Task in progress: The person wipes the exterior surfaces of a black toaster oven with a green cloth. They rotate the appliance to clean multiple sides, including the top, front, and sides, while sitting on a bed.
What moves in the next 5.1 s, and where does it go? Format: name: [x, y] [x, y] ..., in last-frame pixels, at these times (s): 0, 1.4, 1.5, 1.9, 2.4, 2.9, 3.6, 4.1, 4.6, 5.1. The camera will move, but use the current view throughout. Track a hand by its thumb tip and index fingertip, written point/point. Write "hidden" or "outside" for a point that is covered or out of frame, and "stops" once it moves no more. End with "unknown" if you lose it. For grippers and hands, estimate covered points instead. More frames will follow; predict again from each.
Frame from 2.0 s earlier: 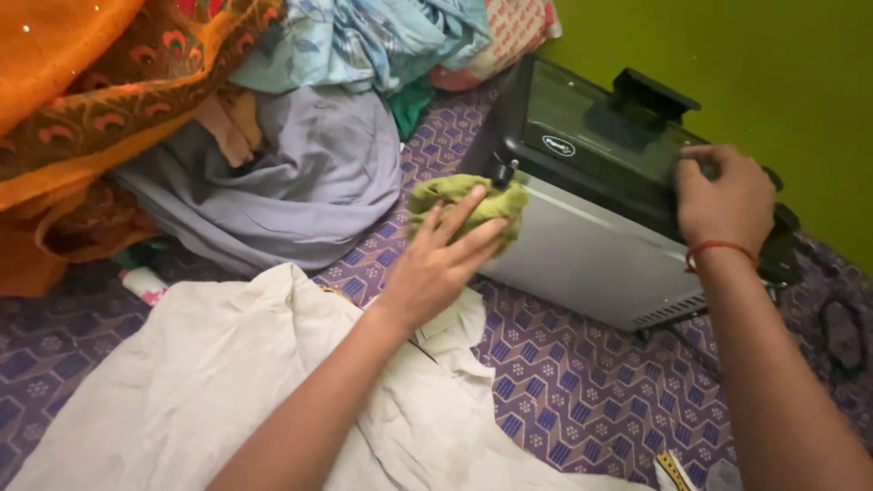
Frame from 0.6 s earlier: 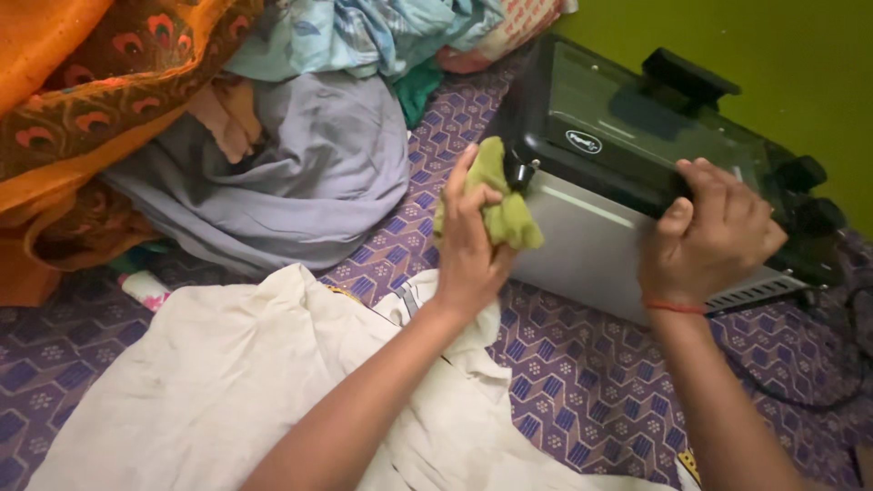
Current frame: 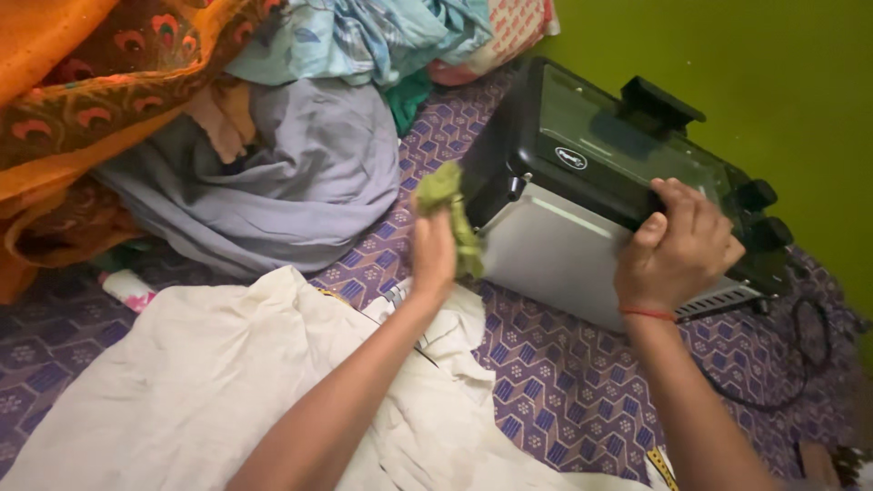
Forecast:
black and silver toaster oven: [614, 202] [613, 192] [611, 197] [613, 199] [618, 209] [620, 214] [654, 231] [666, 239] [651, 232] [651, 232]
green cloth: [450, 215] [455, 202] [497, 167] [463, 191] [471, 193] [459, 174] [549, 209] [507, 299] [624, 336] [607, 277]
left hand: [440, 199]/[450, 198] [451, 186]/[447, 165] [478, 179]/[480, 146] [463, 181]/[457, 159] [470, 164]/[482, 127] [466, 140]/[478, 122] [540, 249]/[524, 171] [517, 338]/[486, 279] [609, 337]/[595, 253] [653, 243]/[650, 201]
right hand: [660, 217]/[655, 191] [662, 221]/[661, 192] [658, 220]/[656, 193] [661, 222]/[659, 195] [661, 220]/[664, 195] [660, 221]/[661, 202] [672, 231]/[682, 203] [674, 227]/[690, 199] [607, 262]/[676, 202] [637, 249]/[632, 209]

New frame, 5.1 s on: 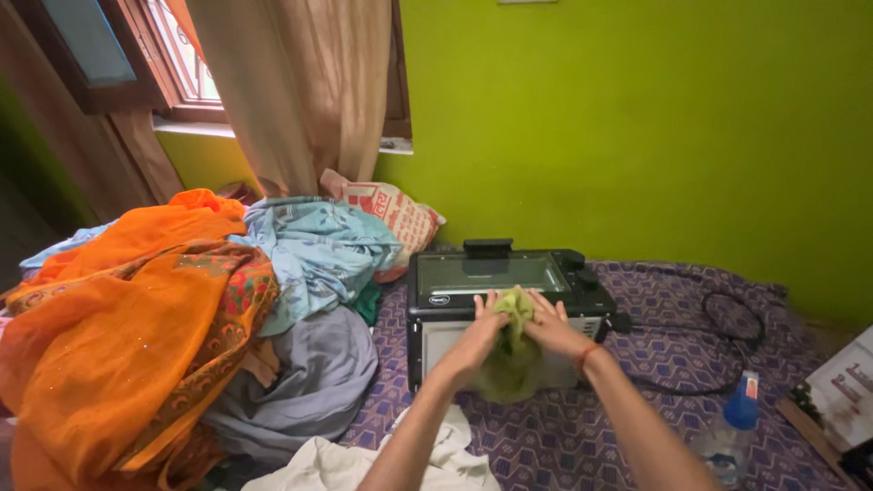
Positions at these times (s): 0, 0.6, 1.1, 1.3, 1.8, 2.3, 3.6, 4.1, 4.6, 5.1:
green cloth: [511, 348] [505, 346] [557, 291] [549, 298] [481, 292] [541, 297] [614, 307] [600, 323] [638, 312] [621, 303]
left hand: [503, 317]/[501, 295] [429, 282]/[409, 267] [429, 288]/[412, 269] [430, 285]/[413, 267] [431, 286]/[419, 269] [436, 278]/[421, 262] [442, 289]/[424, 276] [440, 291]/[421, 274] [437, 294]/[421, 275] [436, 298]/[420, 279]
right hand: [523, 323]/[512, 301] [503, 327]/[509, 319] [534, 307]/[576, 267] [534, 287]/[563, 269] [442, 293]/[448, 270] [540, 299]/[544, 277] [597, 285]/[587, 272] [586, 293]/[586, 274] [606, 297]/[597, 283] [602, 286]/[594, 275]

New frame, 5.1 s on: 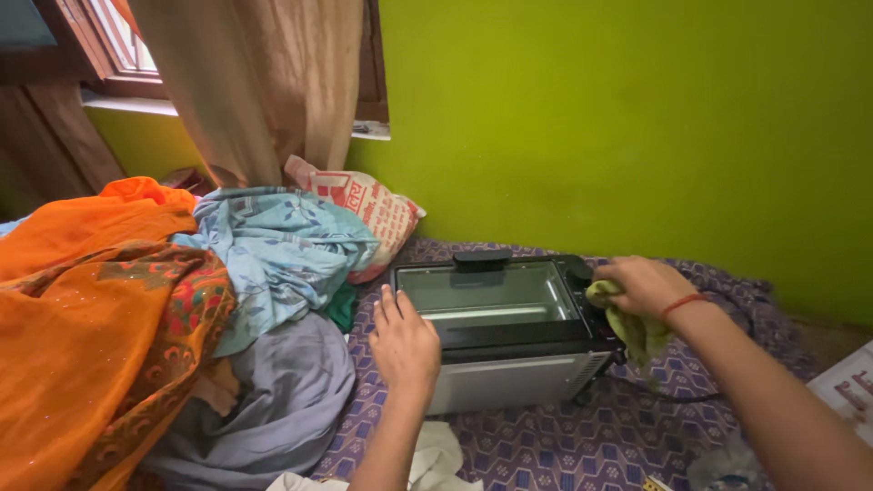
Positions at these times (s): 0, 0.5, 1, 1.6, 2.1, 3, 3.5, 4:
green cloth: [628, 318] [627, 336] [613, 335] [639, 336] [642, 331] [619, 335] [636, 297] [599, 288]
right hand: [606, 298]/[596, 284] [599, 301]/[617, 290] [599, 299]/[618, 303] [589, 308]/[621, 297] [601, 316]/[605, 282] [590, 316]/[602, 277] [612, 272]/[619, 265] [579, 285]/[583, 259]

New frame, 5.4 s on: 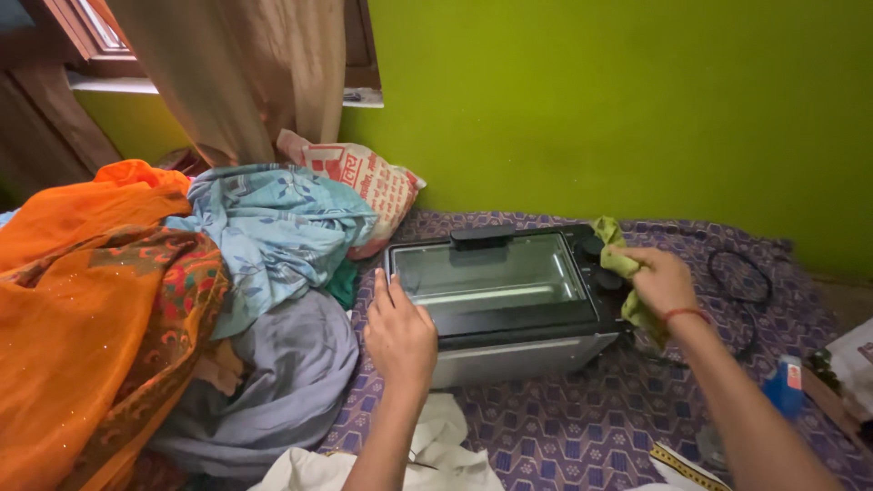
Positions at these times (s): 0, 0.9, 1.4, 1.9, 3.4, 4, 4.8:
green cloth: [628, 277] [433, 416] [494, 322] [531, 373] [553, 408] stops
clear spray bottle with blue nozzle: [757, 416] [757, 416] [757, 416] [757, 416] [832, 490] outside [750, 398]
left hand: [411, 305]/[391, 276] [425, 282]/[395, 257] [429, 276]/[397, 252] [430, 269]/[402, 247] [436, 272]/[423, 260] stops
right hand: [633, 263]/[617, 246] [461, 403]/[434, 378] [471, 356]/[513, 334] [562, 403]/[557, 366] [721, 428]/[737, 424] [694, 433]/[709, 427] [654, 390]/[648, 375]

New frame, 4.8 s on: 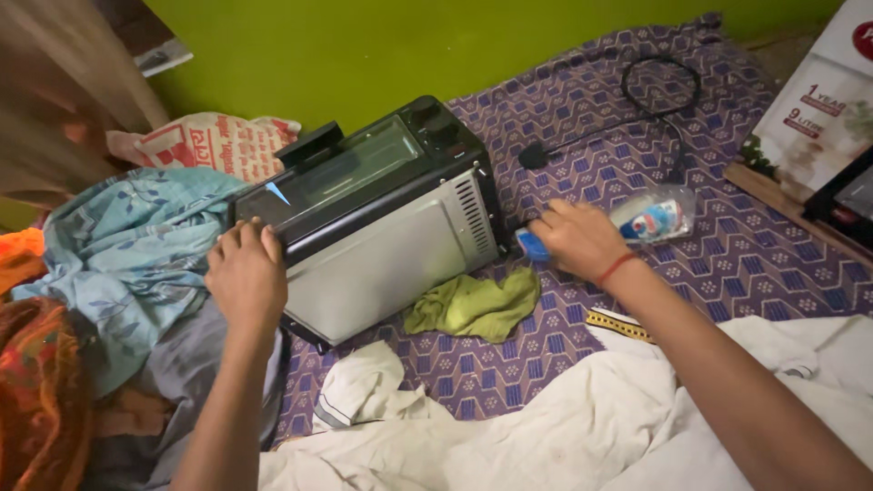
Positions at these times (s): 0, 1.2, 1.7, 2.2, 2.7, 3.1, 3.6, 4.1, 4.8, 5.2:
green cloth: [476, 306] [476, 306] [476, 306] [476, 306] [476, 306] [476, 306] [476, 306] [476, 306] [464, 172] [475, 181]
clear spray bottle with blue nozzle: [621, 225] [602, 225] [598, 218] [598, 219] [595, 217] [624, 232] [695, 205] [721, 267] stops
left hand: [268, 232]/[256, 221] [267, 233]/[256, 223] [267, 234]/[257, 223] [266, 234]/[256, 225] [264, 233]/[256, 223] [264, 232]/[255, 221] [271, 233]/[256, 223] [298, 233]/[253, 224] [325, 241]/[255, 225] [327, 240]/[256, 224]
right hand: [556, 250]/[543, 237] [527, 236]/[532, 224] [528, 218]/[532, 207] [523, 220]/[532, 208] [526, 216]/[533, 202] [538, 245]/[546, 225] [661, 177]/[709, 137] [530, 257]/[525, 226] [467, 174]/[481, 184] [479, 169]/[499, 165]

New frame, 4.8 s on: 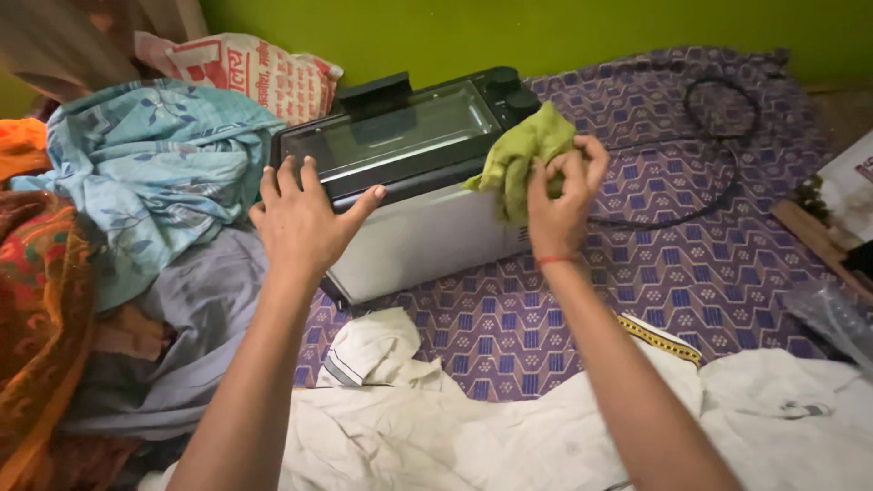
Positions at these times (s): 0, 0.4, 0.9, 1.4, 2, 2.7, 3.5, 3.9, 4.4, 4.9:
green cloth: [525, 157] [529, 168] [555, 233] [520, 165] [526, 233] [464, 251] [421, 241] [535, 223] [396, 246] [419, 170]
left hand: [378, 195]/[302, 160] [381, 194]/[304, 159] [380, 194]/[302, 161] [383, 193]/[304, 158] [382, 199]/[300, 164] [375, 207]/[305, 160] [375, 193]/[307, 166] [369, 185]/[309, 167] [363, 173]/[309, 165] [353, 171]/[310, 169]
right hand: [543, 159]/[552, 173] [553, 157]/[569, 158] [562, 221]/[563, 233] [490, 196]/[518, 183] [516, 228]/[521, 220] [453, 263]/[438, 253] [398, 271]/[391, 262] [521, 254]/[522, 238] [348, 275]/[318, 266] [378, 204]/[364, 178]

